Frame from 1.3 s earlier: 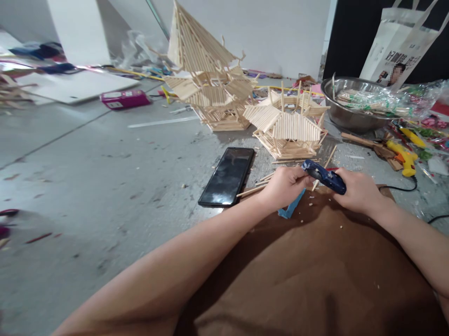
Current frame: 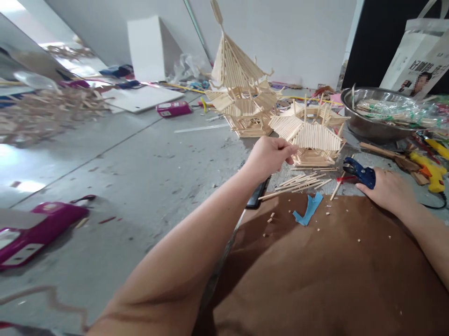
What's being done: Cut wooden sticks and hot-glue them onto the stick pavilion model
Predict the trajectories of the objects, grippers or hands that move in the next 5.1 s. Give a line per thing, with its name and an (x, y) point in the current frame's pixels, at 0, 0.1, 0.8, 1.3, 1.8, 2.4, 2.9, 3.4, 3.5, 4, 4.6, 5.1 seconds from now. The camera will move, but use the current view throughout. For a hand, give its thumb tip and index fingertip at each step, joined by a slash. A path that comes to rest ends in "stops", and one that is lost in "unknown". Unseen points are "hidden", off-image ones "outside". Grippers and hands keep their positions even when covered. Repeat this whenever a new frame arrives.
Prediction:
blue cutting pliers: (362, 174) (361, 175) (360, 177) (360, 177) (360, 178) (369, 184) (363, 188) stops
yellow hot glue gun: (430, 170) (430, 170) (430, 170) (430, 170) (430, 170) (430, 170) (427, 167) (446, 132) (442, 119) (344, 131) (336, 145) (336, 145)
short wooden stick piece: hidden hidden hidden hidden hidden (293, 148) (302, 150) (307, 154) (306, 154) (293, 146) stops
left hand: (296, 149)/(292, 162) (295, 150)/(291, 163) (297, 144)/(296, 155) (299, 141)/(298, 152) (296, 144)/(296, 153) (296, 148)/(293, 157) (305, 156)/(300, 165) (306, 161)/(301, 170) (305, 161)/(301, 169) (292, 150)/(289, 161) stops
right hand: (360, 183)/(374, 176) (359, 184)/(373, 176) (356, 186)/(371, 179) (356, 186)/(370, 178) (355, 187)/(370, 177) (366, 170)/(372, 165) (422, 174)/(436, 181) (444, 141)/(432, 147) (425, 141)/(417, 138) (335, 148)/(335, 145) (331, 151)/(335, 159) (330, 153)/(335, 160)

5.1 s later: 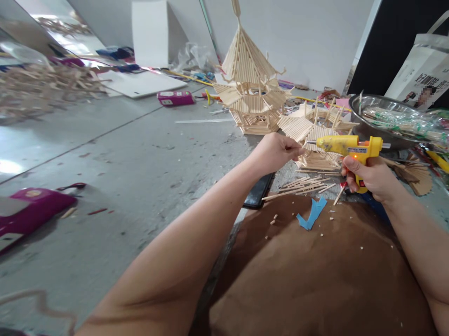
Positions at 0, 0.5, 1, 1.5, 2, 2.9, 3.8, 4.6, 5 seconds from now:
yellow hot glue gun: (353, 152) (354, 151) (352, 152) (355, 146) (345, 143) (343, 143) (344, 143) (356, 137) (356, 145)
right hand: (343, 158)/(345, 166) (343, 160)/(348, 168) (341, 161)/(348, 171) (346, 151)/(346, 159) (335, 149)/(343, 161) (331, 155)/(347, 164) (332, 154)/(348, 168) (346, 144)/(352, 156) (346, 150)/(351, 162)

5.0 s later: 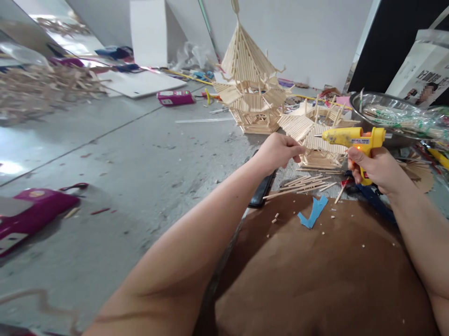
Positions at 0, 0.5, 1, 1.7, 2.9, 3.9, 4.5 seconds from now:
yellow hot glue gun: (357, 143) (350, 146) (345, 146) stops
right hand: (348, 148)/(352, 160) (339, 152)/(343, 163) (335, 155)/(338, 162) (335, 156)/(338, 162) stops

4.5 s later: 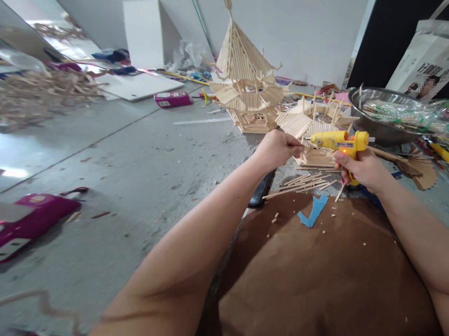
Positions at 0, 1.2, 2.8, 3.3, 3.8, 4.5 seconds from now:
yellow hot glue gun: (344, 146) (435, 116) (432, 170) stops
left hand: (300, 150)/(301, 153) (313, 179)/(308, 182) (301, 160)/(301, 154) (304, 161)/(302, 150) (306, 162)/(305, 152) (287, 149)/(286, 140)
right hand: (334, 155)/(338, 163) (431, 116)/(410, 126) (431, 157)/(438, 162) (351, 146)/(344, 130) (347, 143)/(342, 137) (329, 145)/(329, 142)

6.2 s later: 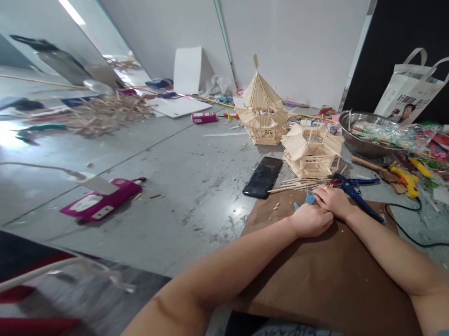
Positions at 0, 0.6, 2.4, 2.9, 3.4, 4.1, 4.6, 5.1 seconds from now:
left hand: (332, 223)/(324, 223) (332, 222)/(326, 222) (313, 203)/(314, 191) (303, 174)/(300, 162) unknown
right hand: (317, 196)/(314, 194) (318, 195)/(315, 192) (330, 186)/(325, 182) (325, 189)/(324, 178) (321, 195)/(316, 188) (320, 200)/(314, 194) (320, 200)/(314, 195) (319, 195)/(314, 190)

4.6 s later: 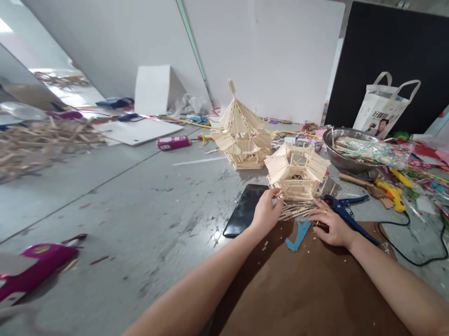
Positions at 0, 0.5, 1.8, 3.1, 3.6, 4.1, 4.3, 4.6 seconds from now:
long thin wooden stick: hidden hidden (308, 216) (321, 221) (319, 217) (318, 219) (321, 216) (321, 215)
left hand: (280, 200)/(281, 192) (286, 205)/(286, 204) (299, 217)/(297, 220) (306, 229)/(310, 224) (306, 226)/(309, 221) (308, 226)/(307, 232) stops
right hand: (315, 229)/(308, 224) (313, 222)/(307, 216) (315, 219)/(309, 212) (305, 235)/(303, 236) (308, 235)/(321, 248) (320, 223)/(315, 218) (330, 212)/(322, 217) (332, 208)/(326, 215)

